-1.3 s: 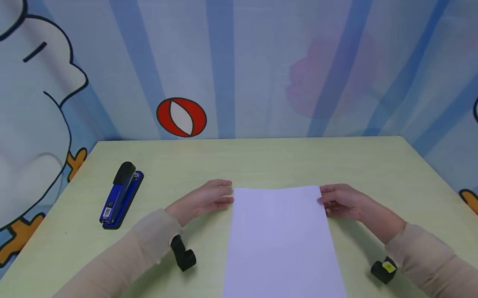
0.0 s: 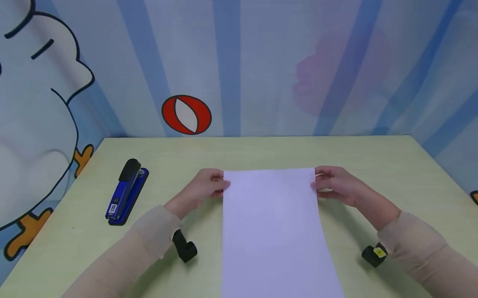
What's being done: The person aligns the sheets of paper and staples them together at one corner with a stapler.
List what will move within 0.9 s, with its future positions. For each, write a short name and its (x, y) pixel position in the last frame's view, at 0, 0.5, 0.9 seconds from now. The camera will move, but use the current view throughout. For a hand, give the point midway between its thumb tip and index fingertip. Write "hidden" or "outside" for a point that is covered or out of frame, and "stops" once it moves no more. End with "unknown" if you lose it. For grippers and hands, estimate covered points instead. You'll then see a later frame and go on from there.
stack of white paper sheets: (273, 233) (271, 223) (272, 203)
left hand: (230, 181) (227, 165) (226, 140)
right hand: (304, 179) (305, 163) (308, 140)

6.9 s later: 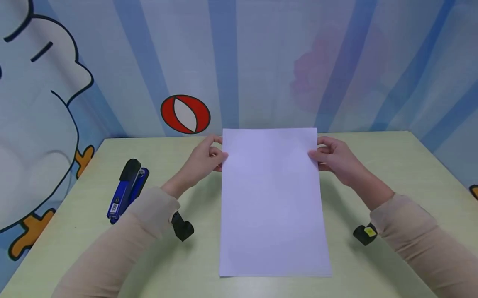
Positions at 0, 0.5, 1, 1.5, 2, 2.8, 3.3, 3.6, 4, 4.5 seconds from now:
stack of white paper sheets: (272, 203) (274, 227) (272, 231) stops
blue and black stapler: (127, 190) (127, 190) (127, 190) (127, 190) (127, 190) (130, 192) (156, 188) (171, 188) (182, 187) (189, 188)
left hand: (228, 148) (229, 175) (229, 182) (226, 181) (185, 161) (141, 175) (168, 172) (183, 172) (192, 173) (200, 175)
right hand: (303, 150) (298, 172) (298, 179) (297, 180) (297, 179) (298, 178) (299, 178) (298, 179) stops

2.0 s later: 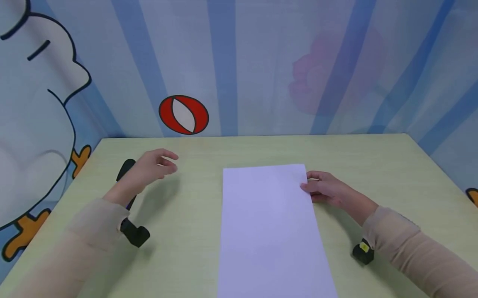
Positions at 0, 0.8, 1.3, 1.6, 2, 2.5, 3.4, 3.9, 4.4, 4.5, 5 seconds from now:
blue and black stapler: (125, 174) (126, 193) (153, 189) (168, 189) (179, 188) (187, 189) (195, 190) stops
left hand: (183, 162) (138, 175) (165, 172) (180, 173) (190, 174) (198, 175) (207, 177) stops

